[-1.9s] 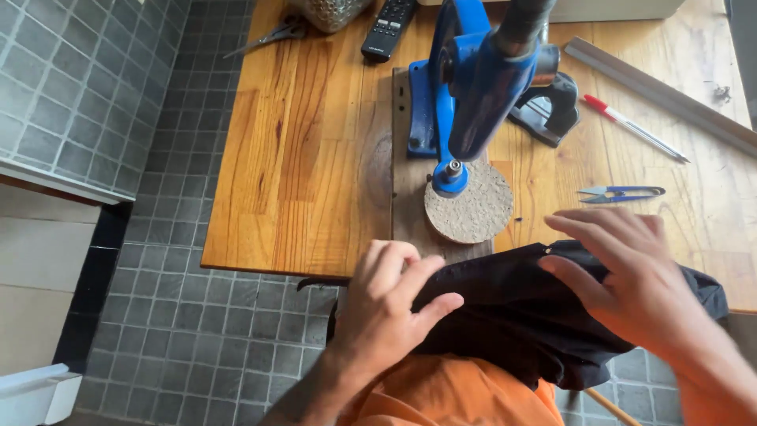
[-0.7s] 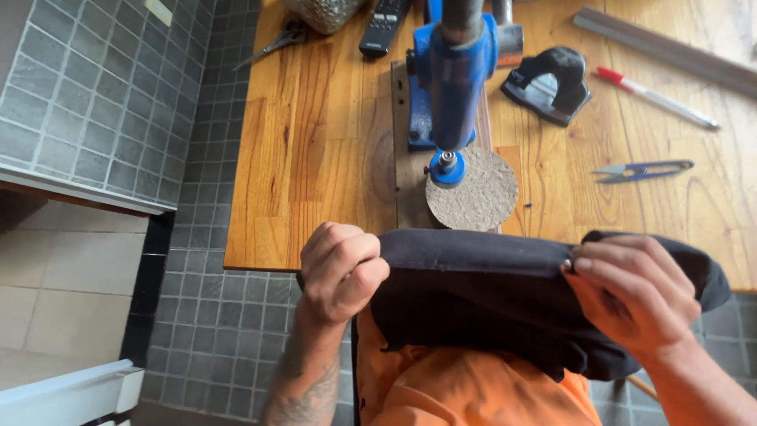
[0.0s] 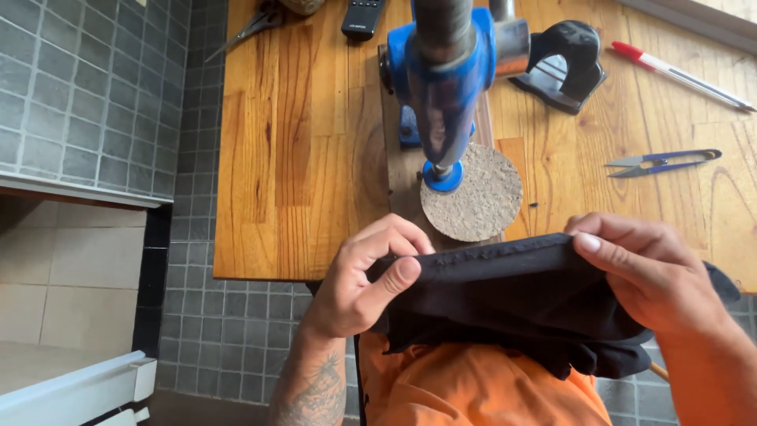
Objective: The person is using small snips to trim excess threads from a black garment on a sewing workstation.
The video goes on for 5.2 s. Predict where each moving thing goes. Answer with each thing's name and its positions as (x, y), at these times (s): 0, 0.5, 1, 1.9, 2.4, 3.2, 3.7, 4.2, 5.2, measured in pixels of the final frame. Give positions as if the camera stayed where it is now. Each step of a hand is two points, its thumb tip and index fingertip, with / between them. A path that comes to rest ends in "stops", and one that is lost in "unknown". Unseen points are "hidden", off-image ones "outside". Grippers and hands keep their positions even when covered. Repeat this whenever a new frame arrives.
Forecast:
black garment: (509, 296) (539, 283) (554, 273) (533, 266) (515, 271) (527, 279) (546, 303) (554, 274) (601, 252)
left hand: (414, 264)/(414, 274) (457, 246)/(442, 265) (459, 215)/(455, 245) (363, 245)/(373, 240) (331, 246)/(343, 237) (308, 314)/(309, 294) (313, 340)/(306, 307) (358, 235)/(328, 186) (610, 184)/(589, 212)
right hand: (579, 239)/(572, 263) (600, 226)/(583, 237) (640, 233)/(611, 241) unknown

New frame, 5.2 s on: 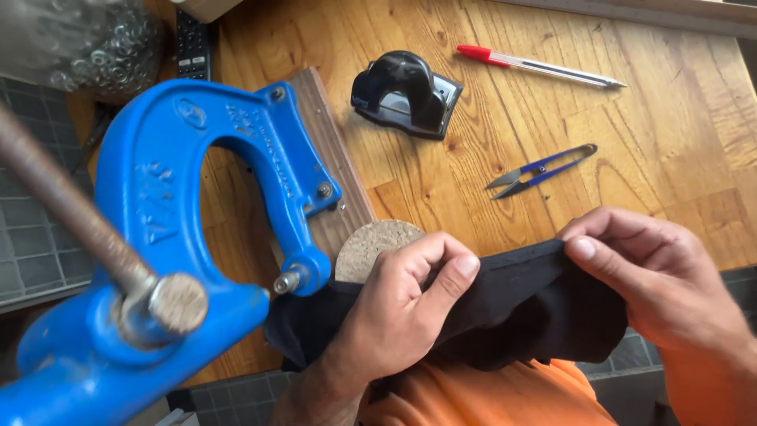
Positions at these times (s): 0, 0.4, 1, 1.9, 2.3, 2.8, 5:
black garment: (497, 308) (494, 297) (506, 295) (494, 311) (497, 316) (497, 325) (573, 311)
left hand: (471, 255)/(465, 282) (470, 241)/(460, 275) (472, 243)/(465, 276) (426, 305)/(442, 303) (428, 320)/(435, 329) (449, 317)/(454, 319) outside/(438, 401)
right hand: (573, 244)/(563, 250) (569, 241)/(563, 268) (575, 239)/(556, 272) (585, 326)/(597, 318) (576, 314)/(585, 303) (584, 328)/(596, 321) (643, 171)/(636, 155)

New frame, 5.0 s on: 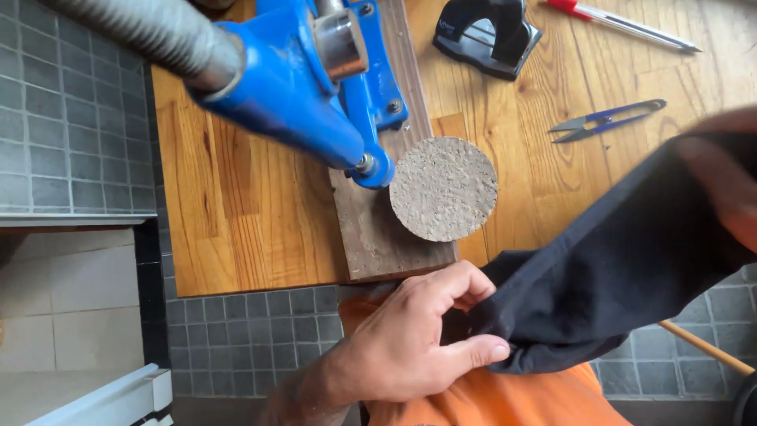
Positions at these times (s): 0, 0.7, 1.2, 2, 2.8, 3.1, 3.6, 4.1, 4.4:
black garment: (621, 260) (597, 253) (596, 224) (631, 234) (635, 230) (637, 231) stops
blue thread snips: (606, 121) (608, 124) (664, 256) (589, 335) (584, 332) (586, 330) (602, 329) (599, 332) (585, 329)
left hand: (501, 351)/(483, 316) (505, 327)/(517, 266) (524, 332)/(523, 271) (534, 322)/(533, 293) (534, 321)/(535, 295) (536, 319)/(537, 294) (553, 315)/(553, 289) (544, 311)/(543, 292) (541, 322)/(552, 291)
right hand: (699, 152)/(695, 136) (600, 123)/(614, 113) (665, 287)/(652, 239) (579, 327)/(577, 296) (570, 336)/(570, 296) (582, 333)/(572, 296) (577, 337)/(576, 293) (573, 336)/(578, 295) (569, 332)/(572, 295)

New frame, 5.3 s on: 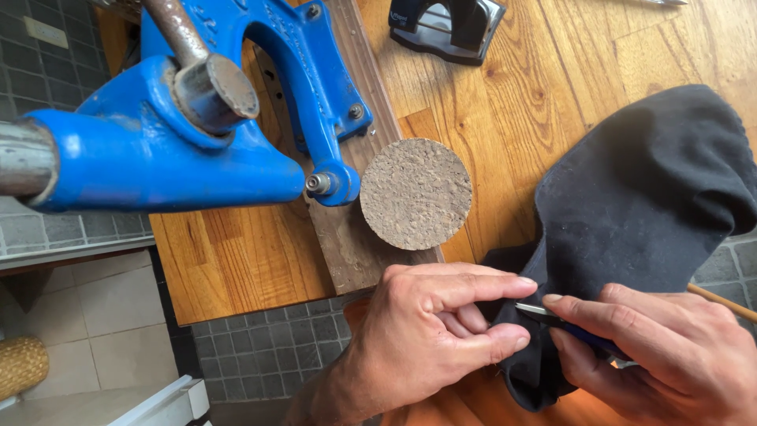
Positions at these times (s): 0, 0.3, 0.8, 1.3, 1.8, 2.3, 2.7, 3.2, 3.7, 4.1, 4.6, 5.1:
blue thread snips: (575, 329) (587, 338) (564, 328) (557, 322) (552, 318) (579, 325) (573, 327) (548, 315) (541, 314) (544, 318) (540, 317) (560, 313)
right hand: (557, 332)/(551, 290) (576, 341)/(573, 289) (564, 337)/(564, 294) (557, 324)/(556, 293) (561, 325)/(562, 297) (596, 337)/(566, 298) (562, 321)/(557, 275) (561, 317)/(558, 297) (558, 329)/(557, 304) (572, 339)/(567, 308) (560, 338)/(556, 305) (565, 318)/(581, 296)

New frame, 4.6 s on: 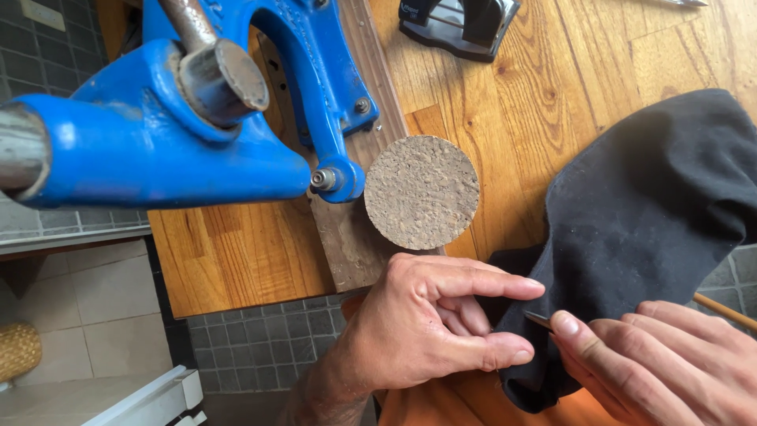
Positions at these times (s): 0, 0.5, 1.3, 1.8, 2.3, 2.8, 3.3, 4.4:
black garment: (633, 225) (630, 224) (611, 204) (645, 223) (650, 224) (651, 223) (649, 226) (679, 230)
blue thread snips: (545, 322) (565, 318) (641, 250) (609, 320) (601, 323) (599, 323) (602, 322) (613, 327)
left hand: (529, 351)/(534, 292) (522, 347)/(527, 288) (527, 289)/(514, 243) (541, 316)/(543, 268) (546, 317)/(551, 273) (547, 317)/(549, 273) (546, 306)/(553, 272) (578, 309)/(573, 294)
right hand: (565, 344)/(562, 311) (569, 323)/(587, 302) (605, 249)/(642, 216) (580, 325)/(597, 270) (571, 321)/(577, 281) (571, 321)/(577, 280) (573, 322)/(573, 279) (587, 330)/(589, 285)

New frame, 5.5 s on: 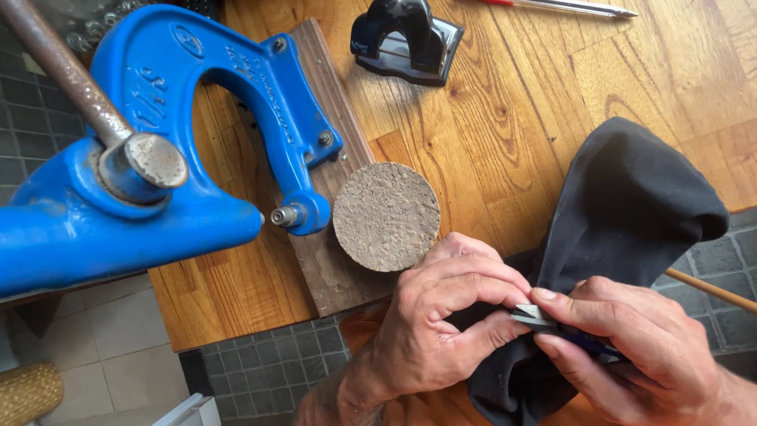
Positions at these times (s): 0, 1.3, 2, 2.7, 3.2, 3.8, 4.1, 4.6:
black garment: (603, 243) (558, 270) (564, 270) (588, 238) (597, 246) (586, 233) (591, 237) (571, 277)
blue thread snips: (570, 333) (616, 225) (628, 222) (601, 298) (578, 313) (604, 288) (614, 286) (615, 251)
left hand: (534, 315)/(524, 306) (500, 340)/(460, 306) (521, 321)/(519, 207) (528, 302)/(527, 260) (530, 315)/(527, 233) (534, 292)/(533, 271) (536, 280)/(533, 268) (534, 302)/(524, 290)
right hand: (541, 341)/(541, 290) (591, 217)/(605, 190) (609, 222)/(624, 189) (576, 302)/(594, 257) (546, 321)/(561, 280) (580, 299)/(582, 254) (588, 299)/(594, 253) (595, 258)/(610, 221)

